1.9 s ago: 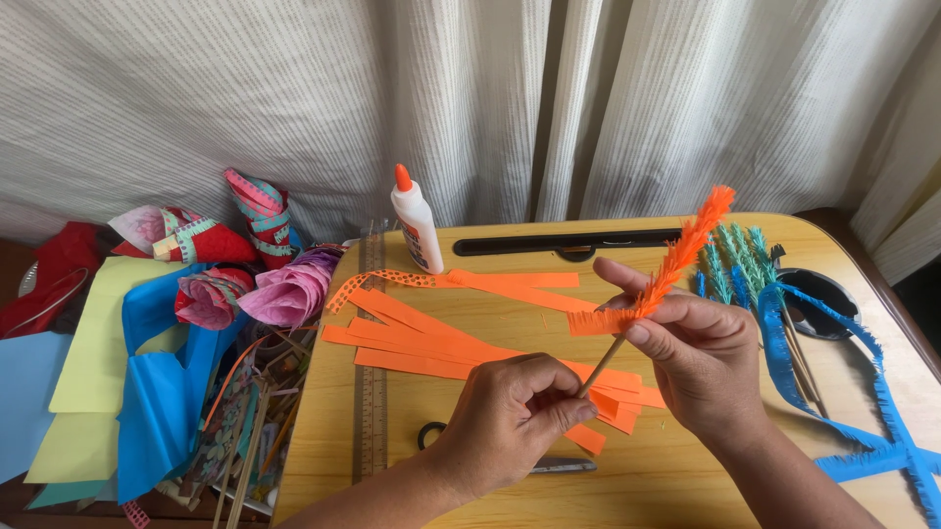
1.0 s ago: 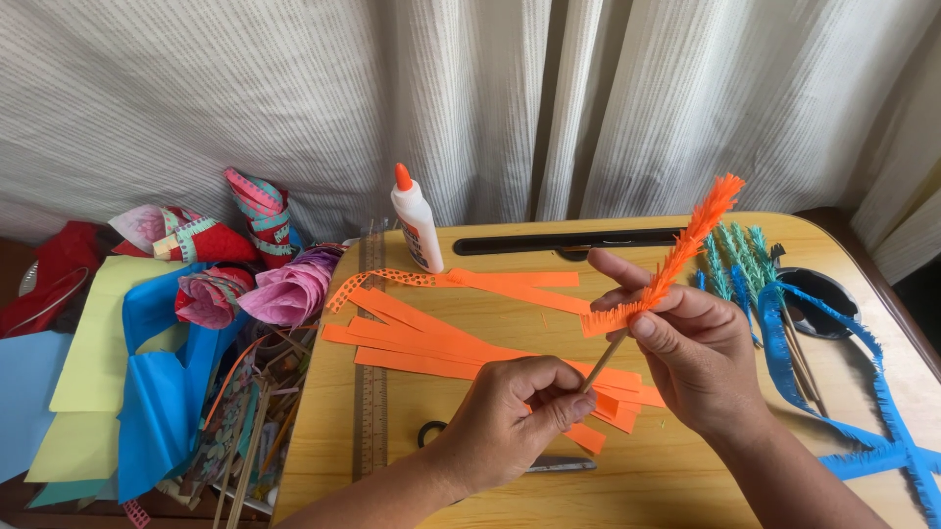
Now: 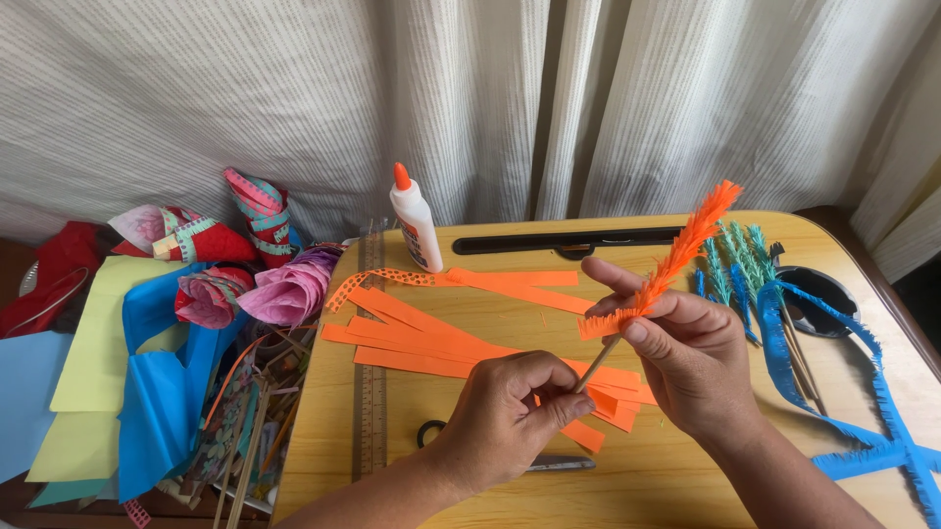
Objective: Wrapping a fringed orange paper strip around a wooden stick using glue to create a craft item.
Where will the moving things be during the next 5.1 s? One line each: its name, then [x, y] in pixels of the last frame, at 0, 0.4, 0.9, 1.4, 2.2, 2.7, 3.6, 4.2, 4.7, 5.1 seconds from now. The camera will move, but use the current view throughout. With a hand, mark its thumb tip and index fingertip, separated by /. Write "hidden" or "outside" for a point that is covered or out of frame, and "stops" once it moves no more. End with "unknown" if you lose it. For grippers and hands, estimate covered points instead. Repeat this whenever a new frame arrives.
wooden stick wrapped in fringed orange paper: [654, 288] [653, 289] [656, 282] [654, 282] [652, 284] [650, 283] [658, 286] [655, 333] [643, 333] [674, 289]
left hand: [590, 401]/[574, 406] [590, 403]/[571, 405] [588, 402]/[584, 406] [587, 398]/[575, 404] [585, 397]/[570, 399] [588, 401]/[567, 402] [589, 399]/[586, 400] [574, 371]/[567, 372] [574, 366]/[568, 367] [593, 408]/[586, 408]
right hand: [628, 331]/[626, 319] [626, 331]/[623, 322] [636, 319]/[631, 322] [630, 326]/[631, 322] [627, 331]/[630, 323] [623, 333]/[620, 326] [629, 338]/[624, 330] [615, 360]/[598, 358] [606, 360]/[590, 358] [646, 333]/[627, 329]

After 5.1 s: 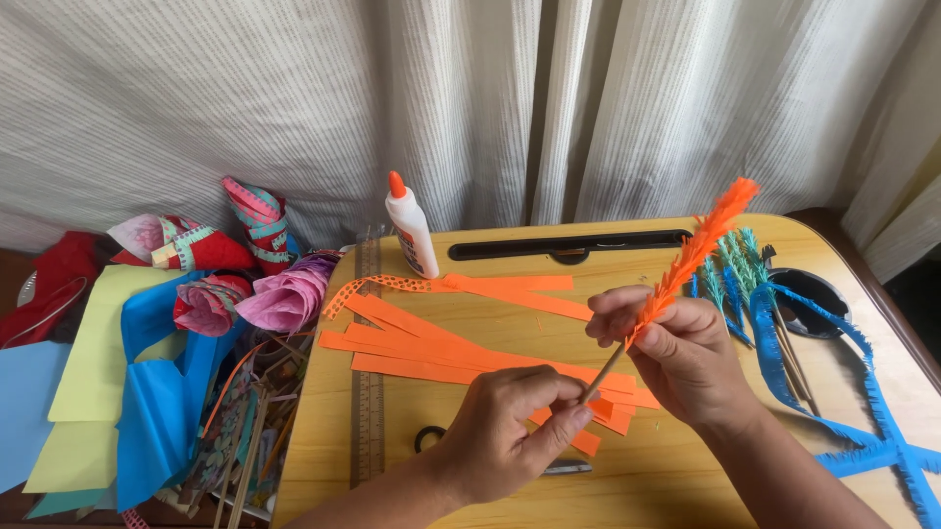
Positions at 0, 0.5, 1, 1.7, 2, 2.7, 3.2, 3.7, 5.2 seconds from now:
wooden stick wrapped in fringed orange paper: [665, 292] [653, 282] [647, 276] [634, 265] [632, 264] [621, 262] [625, 266] [589, 290] [552, 326]
white glue bottle with orange cap: [412, 229] [412, 229] [412, 229] [412, 229] [412, 229] [412, 229] [412, 229] [412, 229] [445, 257]
left hand: [587, 411]/[580, 411] [584, 400]/[585, 409] [581, 392]/[575, 397] [566, 376]/[554, 383] [565, 374]/[554, 384] [561, 372]/[550, 380] [566, 375]/[555, 382] [337, 186]/[362, 207] [436, 235]/[439, 228]
right hand: [639, 336]/[620, 332] [626, 337]/[613, 328] [625, 326]/[620, 316] [617, 331]/[615, 301] [609, 329]/[610, 301] [608, 317]/[601, 298] [605, 314]/[606, 303] [588, 309]/[584, 309] [554, 341]/[559, 339]

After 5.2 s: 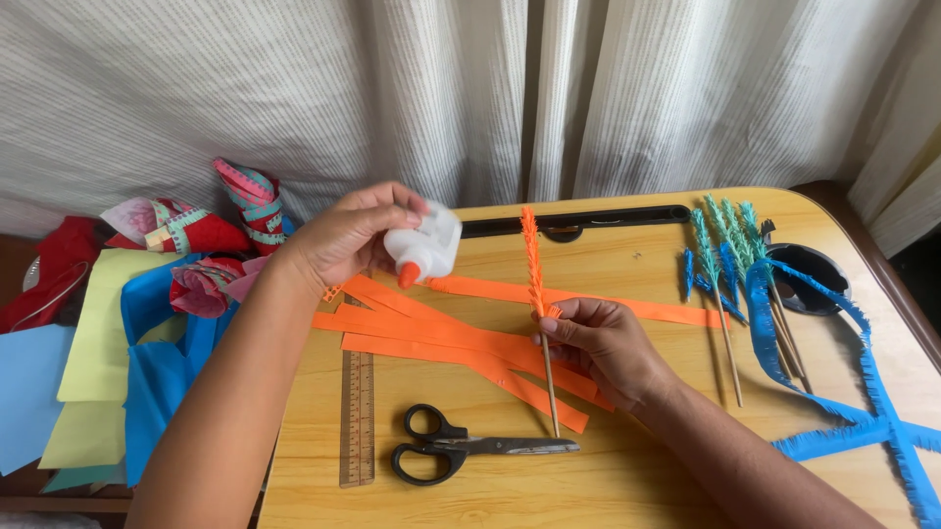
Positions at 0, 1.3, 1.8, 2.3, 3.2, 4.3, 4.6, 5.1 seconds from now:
wooden stick wrapped in fringed orange paper: [540, 309] [563, 302] [564, 302] [564, 303] [569, 292] [575, 274] [574, 276] [567, 275]
white glue bottle with orange cap: [425, 241] [498, 175] [491, 173] [495, 175] [493, 175] [394, 210] [389, 214] [396, 228]
left hand: [418, 218]/[422, 211] [534, 221]/[509, 186] [529, 216]/[514, 179] [531, 217]/[514, 184] [527, 217]/[507, 188] [394, 230]/[411, 233] [392, 236]/[413, 238] [493, 286]/[557, 269]
right hand: [541, 324]/[547, 322] [568, 316]/[570, 300] [568, 317]/[567, 299] [568, 316]/[566, 297] [574, 310]/[575, 291] [577, 301]/[581, 288] [575, 303]/[578, 288] [574, 312]/[575, 286]

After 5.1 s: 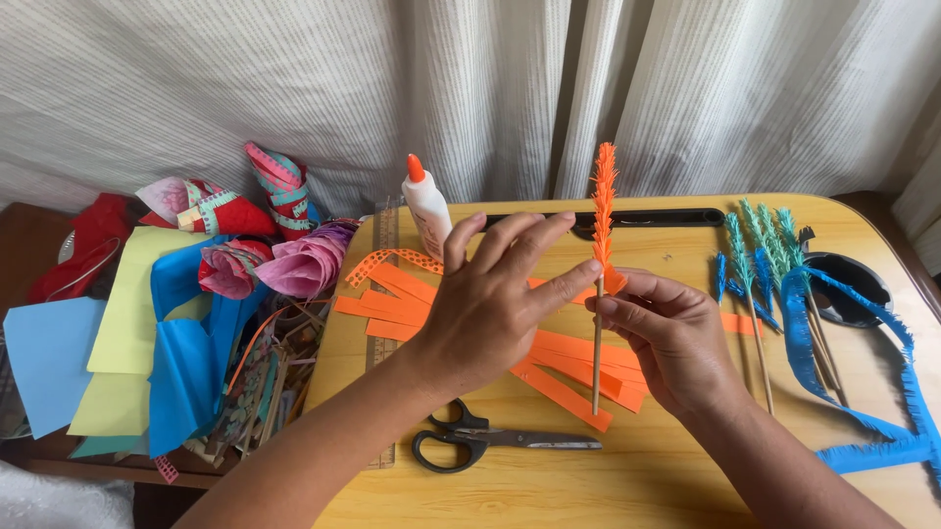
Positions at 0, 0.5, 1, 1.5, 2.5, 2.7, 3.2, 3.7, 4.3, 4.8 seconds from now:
wooden stick wrapped in fringed orange paper: [601, 270] [602, 267] [603, 266] [606, 264] [603, 262] [605, 261] [624, 249] [618, 242] [624, 244] [628, 241]
left hand: [528, 276]/[598, 263] [558, 311]/[612, 270] [595, 392]/[626, 282] [545, 330]/[601, 277] [601, 403]/[622, 280] [604, 405]/[611, 272] [583, 325]/[573, 314] [590, 359]/[597, 373] [591, 356]/[589, 370] [582, 354]/[585, 370]
right hand: [606, 309]/[609, 282] [606, 306]/[606, 278] [611, 303]/[606, 276] [609, 302]/[606, 276] [604, 306]/[608, 283] [606, 304]/[609, 276] [621, 293]/[622, 269] [612, 303]/[615, 269] [606, 305]/[621, 277] [629, 289]/[627, 269]

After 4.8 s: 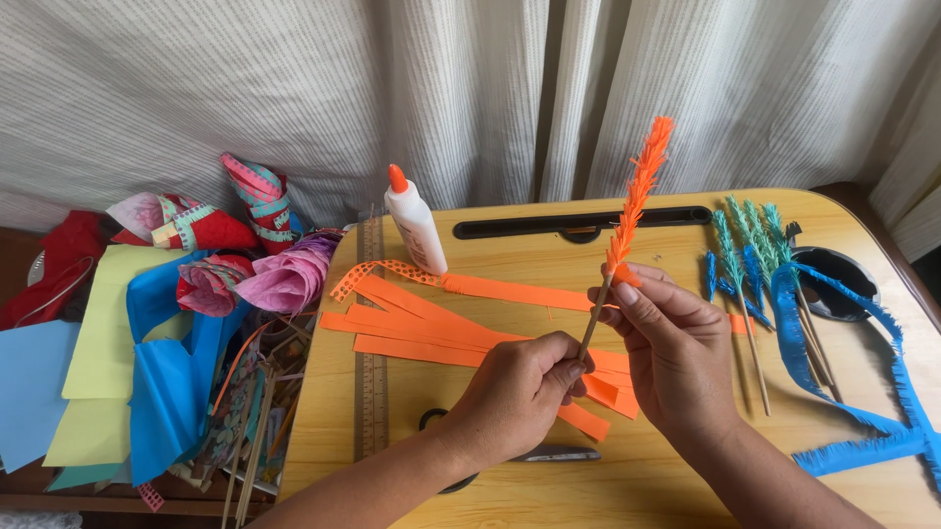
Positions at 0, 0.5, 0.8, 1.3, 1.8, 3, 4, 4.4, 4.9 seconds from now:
left hand: [578, 363]/[581, 380] [582, 363]/[578, 377] [581, 364]/[575, 377] [584, 365]/[575, 376] [586, 367]/[578, 384] [594, 381]/[611, 392] [591, 371]/[600, 387] stops
right hand: [623, 295]/[619, 275] [621, 298]/[620, 278] [619, 297]/[615, 281] [615, 300]/[614, 278] [624, 298]/[621, 280] [619, 302]/[664, 245] [632, 293]/[677, 227] [638, 288]/[669, 227] [631, 298]/[664, 225]

